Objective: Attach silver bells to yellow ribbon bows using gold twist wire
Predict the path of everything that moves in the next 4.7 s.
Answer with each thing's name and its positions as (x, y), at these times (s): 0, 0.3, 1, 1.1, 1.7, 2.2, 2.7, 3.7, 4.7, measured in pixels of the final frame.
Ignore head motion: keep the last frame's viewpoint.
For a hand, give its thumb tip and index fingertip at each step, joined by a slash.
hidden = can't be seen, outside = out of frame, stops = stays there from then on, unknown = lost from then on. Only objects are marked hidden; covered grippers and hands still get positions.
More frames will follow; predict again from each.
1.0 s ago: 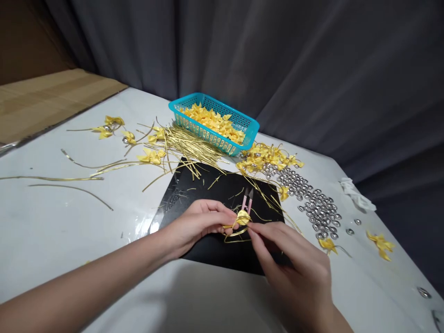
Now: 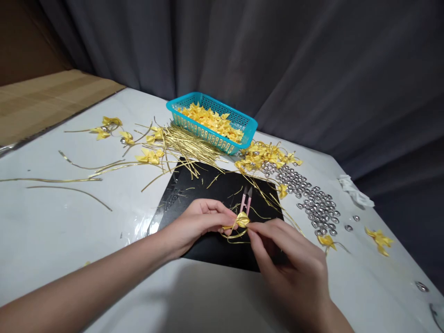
yellow ribbon bow: (241, 220) (242, 219) (241, 223) (241, 223) (241, 225) (241, 227) (241, 228) (237, 220) (229, 227)
left hand: (239, 221)/(236, 222) (239, 221)/(236, 222) (238, 222)/(236, 224) (237, 222)/(236, 224) (239, 226)/(237, 225) (239, 228)/(242, 224) (241, 231)/(242, 227) (239, 225)/(223, 216) (240, 238)/(225, 225)
right hand: (256, 231)/(244, 231) (257, 231)/(245, 231) (251, 236)/(240, 234) (250, 235)/(241, 236) (250, 237)/(241, 236) (249, 235)/(243, 235) (246, 236)/(240, 233) (246, 225)/(246, 217) (239, 227)/(236, 232)

